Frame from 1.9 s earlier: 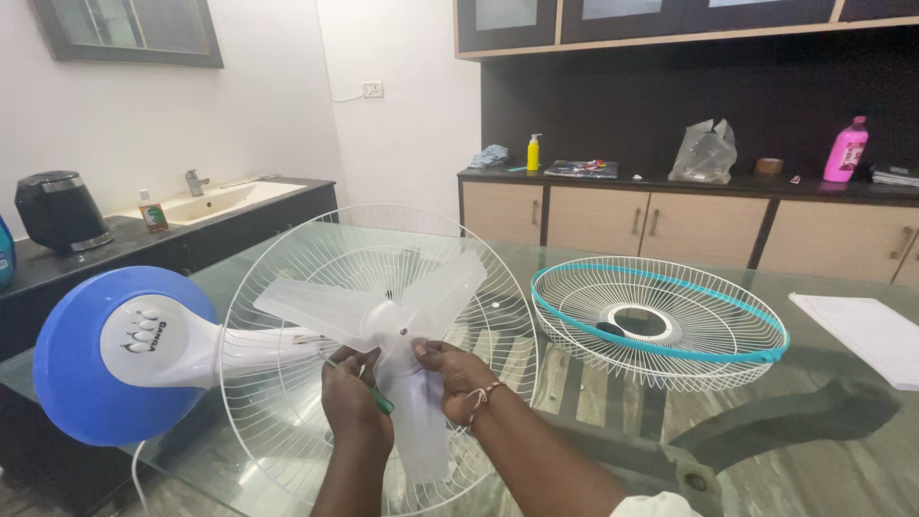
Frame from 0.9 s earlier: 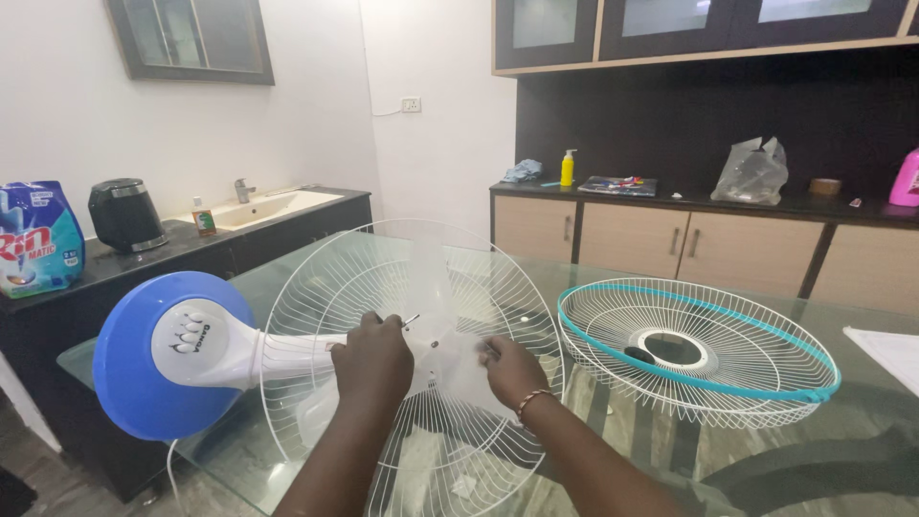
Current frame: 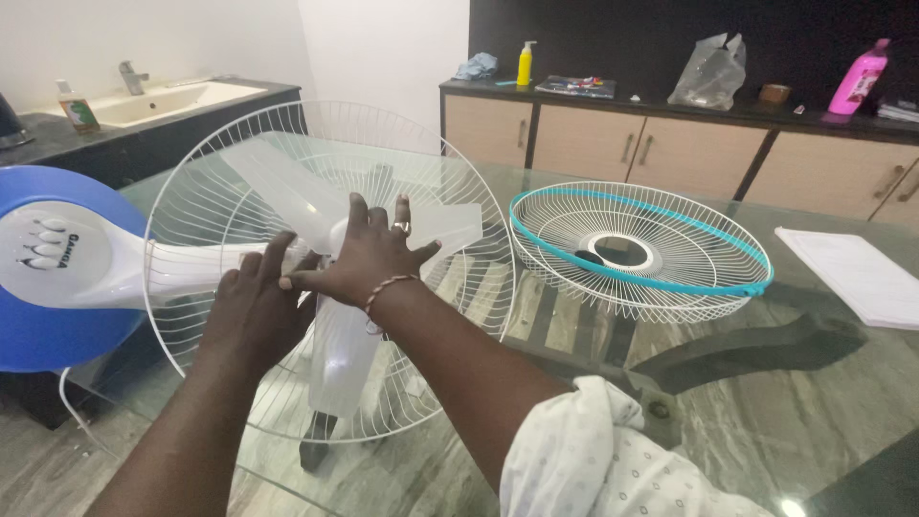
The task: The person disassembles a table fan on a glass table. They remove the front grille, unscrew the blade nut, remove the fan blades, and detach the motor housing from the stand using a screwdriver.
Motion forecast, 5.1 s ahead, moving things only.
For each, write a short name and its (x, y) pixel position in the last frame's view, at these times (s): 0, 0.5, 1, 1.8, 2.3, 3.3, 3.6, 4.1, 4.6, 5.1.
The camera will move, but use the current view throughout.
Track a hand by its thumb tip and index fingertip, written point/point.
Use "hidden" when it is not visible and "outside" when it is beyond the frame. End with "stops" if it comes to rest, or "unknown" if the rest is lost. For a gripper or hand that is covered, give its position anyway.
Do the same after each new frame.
translucent three-blade fan propeller: (353, 244) (350, 248) (346, 244) (349, 228) (357, 225) (423, 210) (549, 229) (665, 204) (678, 238) (697, 248)
front fan grille with teal rim: (629, 251) (629, 251) (629, 251) (629, 251) (629, 251) (629, 251) (629, 251) (629, 251) (629, 251) (636, 230)
green-handled screwdriver: hidden hidden hidden hidden hidden hidden hidden (550, 252) (583, 260) hidden
left hand: (316, 296)/(313, 252) (324, 318)/(321, 259) (328, 316)/(320, 263) (329, 303)/(321, 264) (309, 307)/(330, 264) (407, 283)/(380, 243) (471, 225)/(478, 243) (586, 248)/(586, 261) (600, 257)/(600, 278) (617, 288)/(607, 278)
right hand: (288, 289)/(362, 200) (307, 288)/(371, 203) (317, 268)/(367, 203) (333, 270)/(352, 189) (334, 268)/(370, 201) (419, 225)/(453, 194) (524, 205)/(557, 188) (632, 212)/(655, 187) (683, 295)/(705, 259) (666, 327)/(677, 287)

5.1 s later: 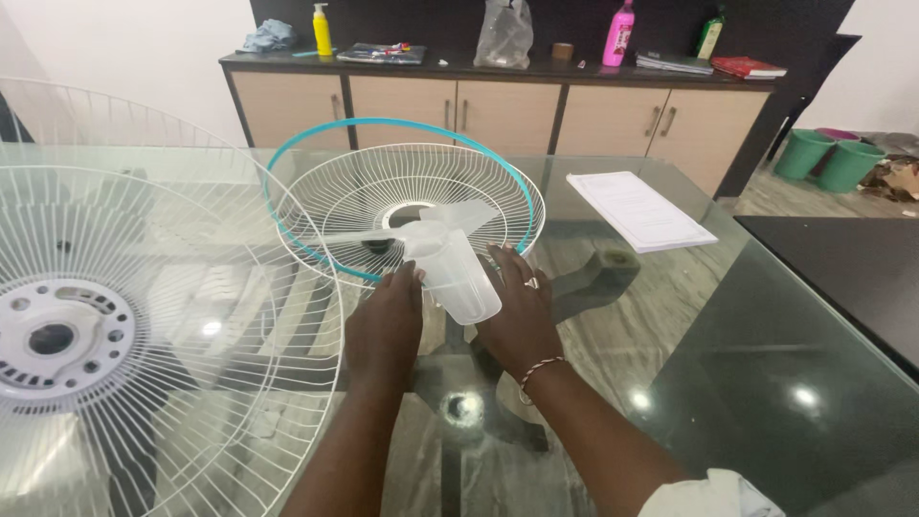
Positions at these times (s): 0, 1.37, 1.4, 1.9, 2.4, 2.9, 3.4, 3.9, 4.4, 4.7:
translucent three-blade fan propeller: (429, 241) (411, 239) (413, 239) (436, 246) (449, 282) (467, 357) stops
white wire rear fan grille: (55, 339) (55, 339) (55, 339) (55, 339) (55, 339) (55, 339) (55, 339) outside outside (5, 355)
front fan grille with teal rim: (411, 215) (394, 220) (394, 220) (410, 223) (427, 242) (429, 287) (453, 280) (459, 288) stops
left hand: (416, 279)/(409, 268) (426, 298)/(420, 275) (426, 299)/(420, 275) (431, 304)/(428, 275) (430, 350)/(440, 316) (443, 374)/(461, 344) (361, 330)/(370, 312) (122, 503)/(100, 504) (146, 511)/outside outside
right hand: (476, 304)/(477, 261) (478, 294)/(482, 263) (479, 294)/(481, 264) (490, 297)/(490, 268) (501, 327)/(506, 297) (601, 327)/(605, 307) (522, 252)/(506, 224) (175, 426)/(165, 389) (192, 443)/(210, 427) (200, 501)/(221, 472)

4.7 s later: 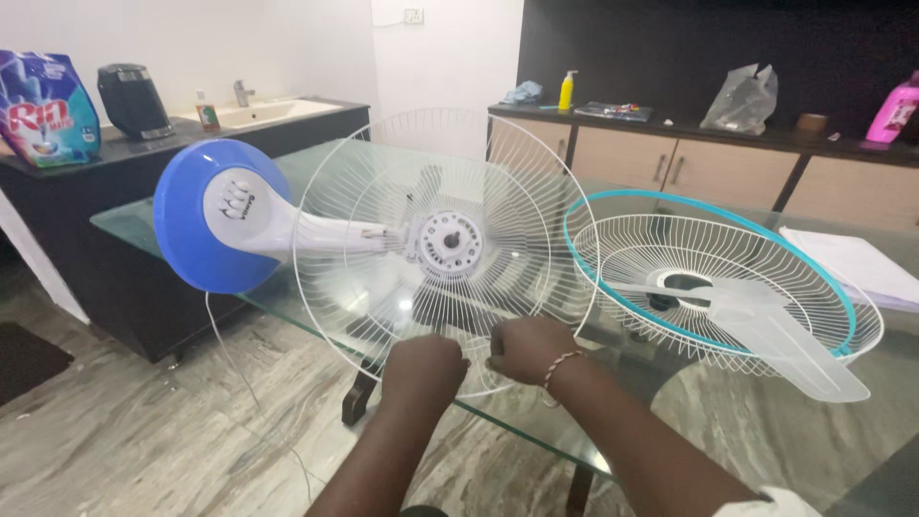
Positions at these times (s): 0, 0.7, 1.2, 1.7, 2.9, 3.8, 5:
left hand: (466, 367)/(446, 371) (467, 360)/(450, 307) (442, 257)/(434, 236) (438, 262)/(443, 234) (456, 273)/(438, 249) (449, 264)/(433, 254) (444, 279)/(454, 223)
right hand: (493, 364)/(502, 355) (446, 245)/(458, 190) (447, 259)/(455, 234) (446, 261)/(451, 235) (465, 266)/(457, 237) (450, 266)/(469, 229) (447, 265)/(464, 231)

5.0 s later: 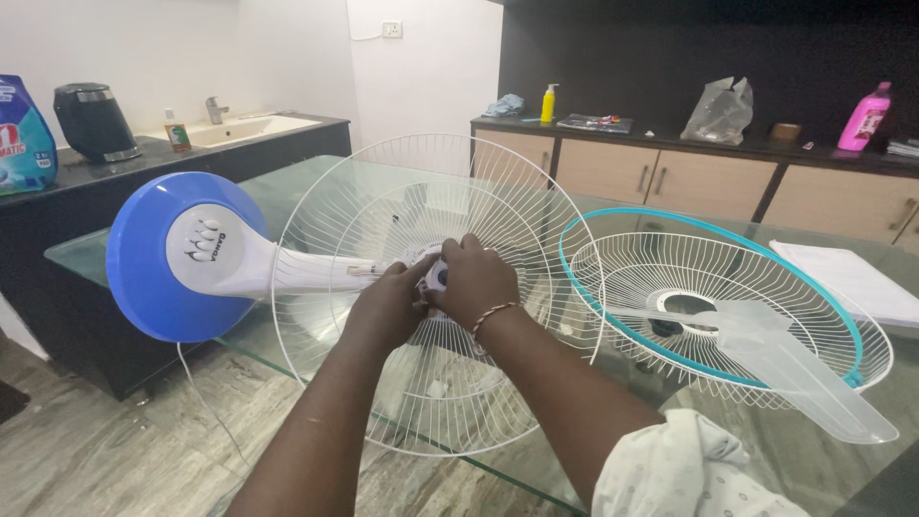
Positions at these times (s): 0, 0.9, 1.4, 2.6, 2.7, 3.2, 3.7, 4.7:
left hand: (427, 313)/(435, 253) (428, 313)/(423, 292) (435, 318)/(409, 278) (434, 319)/(418, 266) stops
right hand: (429, 298)/(447, 261) (437, 288)/(445, 258) (426, 296)/(450, 263) (439, 300)/(445, 267) (440, 296)/(434, 274) (435, 304)/(432, 280) (428, 298)/(446, 265) (435, 302)/(443, 271)

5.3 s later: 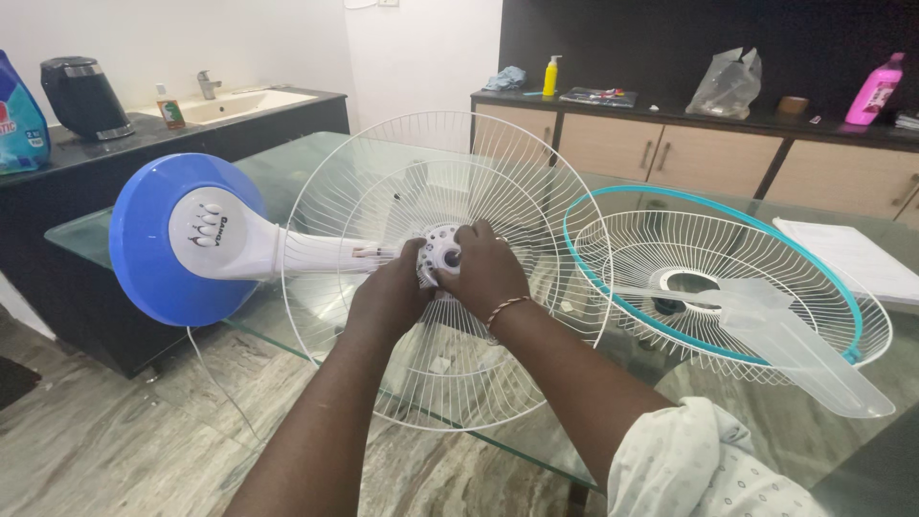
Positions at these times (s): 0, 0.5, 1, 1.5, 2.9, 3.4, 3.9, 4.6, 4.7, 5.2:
white wire rear fan grille: (447, 258) (446, 260) (444, 260) (448, 269) (454, 269) (455, 275) (453, 271) (451, 268) stops
small dark lock nut: (451, 258) (450, 260) (449, 262) hidden (461, 272) (460, 273) (458, 274) (503, 248) (503, 246) hidden
left hand: (436, 290)/(418, 242) (434, 288)/(417, 243) (435, 288)/(415, 242) (440, 292)/(421, 249) (447, 296)/(434, 269) (445, 304)/(436, 269) (445, 303)/(435, 275) (438, 292)/(450, 267) (440, 293)/(455, 266) (446, 302)/(460, 272)
right hand: (439, 274)/(454, 238) (439, 279)/(430, 262) (441, 283)/(448, 255) (439, 293)/(433, 266) (451, 291)/(447, 265) (449, 303)/(439, 266) (456, 290)/(454, 276) (509, 264)/(506, 243) (518, 262)/(515, 244) (588, 276)/(591, 251)

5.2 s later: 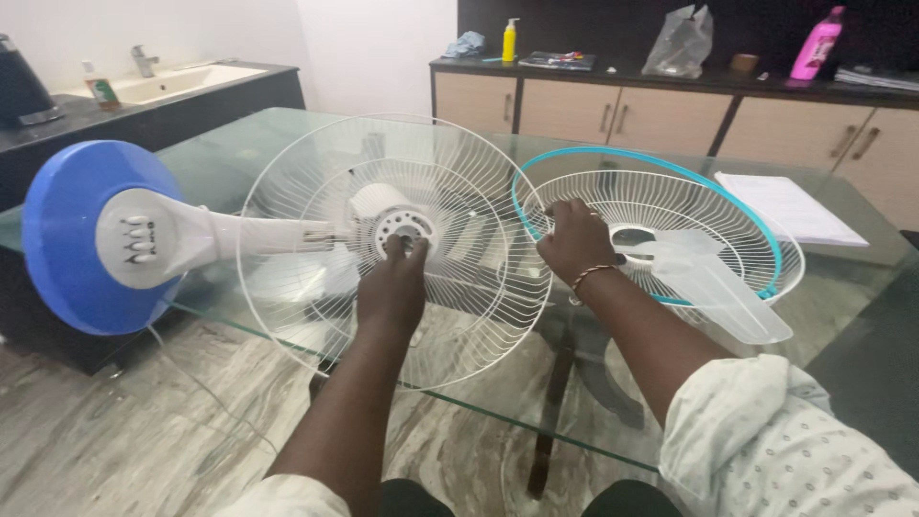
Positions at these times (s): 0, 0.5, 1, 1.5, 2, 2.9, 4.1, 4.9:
white fan body with blue base: (179, 237) (176, 241) (176, 242) (177, 235) (167, 241) (169, 429) (254, 328) (273, 302)
white wire rear fan grille: (404, 237) (404, 236) (402, 237) (405, 236) (402, 251) (408, 249) (416, 222) (489, 160)
left hand: (409, 274)/(421, 243) (407, 276)/(418, 244) (408, 279)/(419, 245) (401, 273)/(396, 247) (289, 242)/(277, 224) (318, 333)/(287, 322) (407, 217)/(395, 207) (381, 247)/(374, 244)
right hand: (549, 237)/(551, 213) (549, 243)/(558, 242) (549, 244)/(557, 230) (495, 269)/(495, 245) (536, 274)/(536, 242) (546, 279)/(540, 262) (547, 257)/(541, 248) (636, 193)/(637, 182)

